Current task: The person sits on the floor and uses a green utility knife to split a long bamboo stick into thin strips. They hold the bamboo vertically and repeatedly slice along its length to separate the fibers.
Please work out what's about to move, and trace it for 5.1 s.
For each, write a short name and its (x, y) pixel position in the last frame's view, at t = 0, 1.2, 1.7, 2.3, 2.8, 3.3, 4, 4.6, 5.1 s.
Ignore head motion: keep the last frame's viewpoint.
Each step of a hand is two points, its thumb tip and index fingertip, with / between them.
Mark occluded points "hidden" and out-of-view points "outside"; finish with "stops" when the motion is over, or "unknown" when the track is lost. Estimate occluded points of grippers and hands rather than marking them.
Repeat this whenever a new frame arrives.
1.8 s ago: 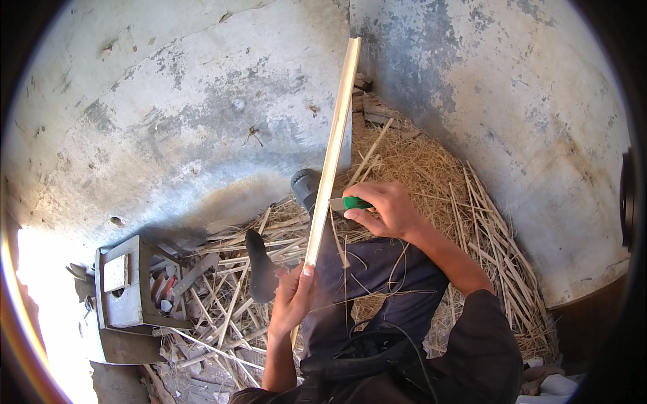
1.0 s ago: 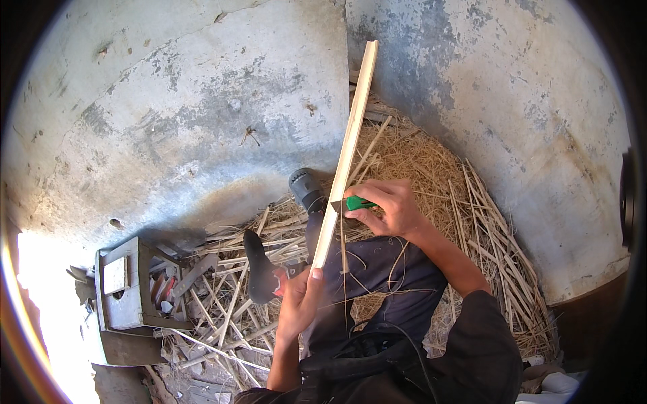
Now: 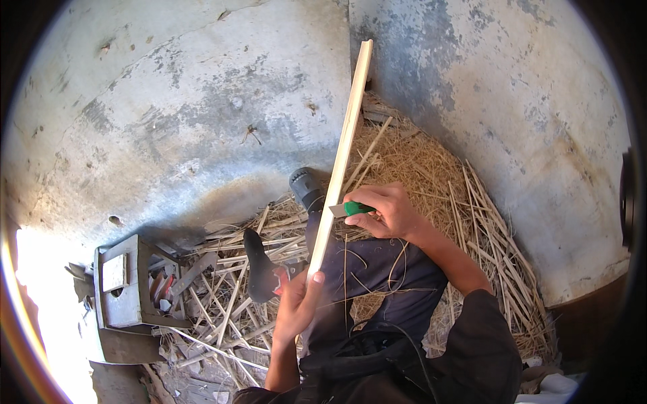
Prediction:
long split bamboo stick: (341, 164) (345, 181) (345, 198) (336, 217) (316, 229) (312, 183) (327, 151) (325, 145) (323, 144)
green utility knife: (353, 208) (373, 176) (382, 161) (383, 142) (420, 116) (364, 151) (331, 232) (331, 233) (333, 222)
left hand: (319, 274)/(324, 286) (321, 283)/(322, 301) (318, 295)/(314, 315) (311, 305)/(311, 324) (303, 311)/(304, 326) (300, 283)/(305, 287) (308, 258)/(313, 266) (311, 254)/(300, 249) (309, 256)/(301, 245)
right hand: (344, 223)/(349, 202) (362, 185)/(366, 174) (371, 170)/(374, 164) (374, 146)/(377, 147) (412, 116)/(420, 118) (356, 163)/(358, 162) (325, 245)/(329, 225) (326, 245)/(330, 225) (328, 233)/(333, 217)

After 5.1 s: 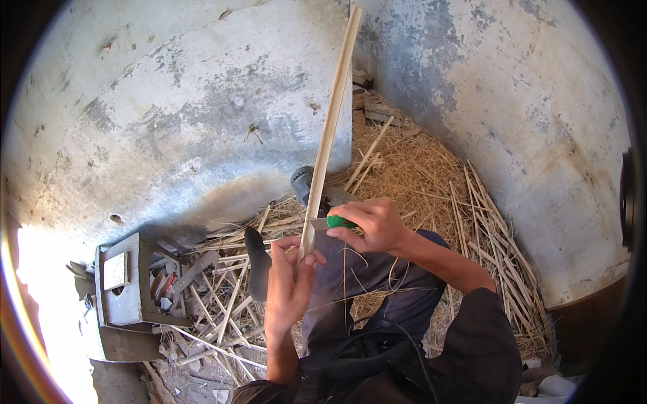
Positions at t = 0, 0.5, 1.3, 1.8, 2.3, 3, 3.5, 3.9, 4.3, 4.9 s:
long split bamboo stick: (326, 144) (320, 140) (317, 145) (317, 148) (320, 151) (328, 156) (329, 158) (338, 176) (324, 163) (342, 163)
green utility knife: (335, 222) (332, 231) (333, 226) (335, 224) (343, 207) (351, 196) (351, 199) (398, 148) (365, 195) (358, 202)
left hand: (310, 255)/(302, 245) (305, 252)/(298, 250) (304, 251)/(305, 265) (303, 256)/(307, 270) (305, 261)/(310, 275) (318, 253)/(318, 259) (315, 249)/(314, 254) (313, 270)/(313, 280) (308, 258)/(307, 273) (317, 265)/(320, 275)
right hand: (329, 233)/(334, 217) (327, 241)/(328, 222) (328, 237)/(331, 218) (329, 235)/(331, 216) (335, 217)/(339, 201) (343, 207)/(345, 188) (348, 203)/(349, 185) (391, 151)/(392, 150) (355, 209)/(363, 196) (346, 214)/(353, 196)

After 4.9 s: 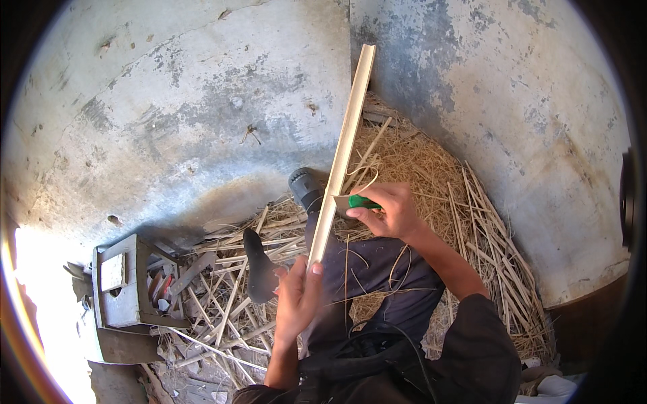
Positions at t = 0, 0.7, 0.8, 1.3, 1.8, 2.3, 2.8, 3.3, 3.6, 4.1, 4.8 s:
long split bamboo stick: (342, 164) (335, 162) (326, 159) (334, 162) (339, 172) (335, 179) (334, 182) (337, 189) (331, 191) (341, 195) (342, 201)
green utility knife: (358, 202) (349, 231) (342, 243) (349, 213) (366, 187) (363, 189) (363, 190) (372, 176) (364, 182) (364, 182) (439, 122)
left hand: (317, 265)/(319, 276) (314, 262)/(312, 275) (311, 259)/(308, 275) (314, 263)/(309, 279) (316, 268)/(313, 281) (315, 277)/(313, 288) (314, 278)/(311, 290) (312, 284)/(312, 291) (311, 288)/(310, 300) (315, 290)/(314, 299) (311, 300)/(313, 312)
right hand: (346, 214)/(352, 197) (342, 243)/(344, 224) (339, 250)/(340, 233) (341, 225)/(344, 205) (352, 200)/(356, 186) (355, 198)/(357, 183) (353, 199)/(356, 184) (363, 181)/(366, 171) (355, 190)/(352, 174) (356, 190)/(355, 172) (422, 124)/(420, 123)

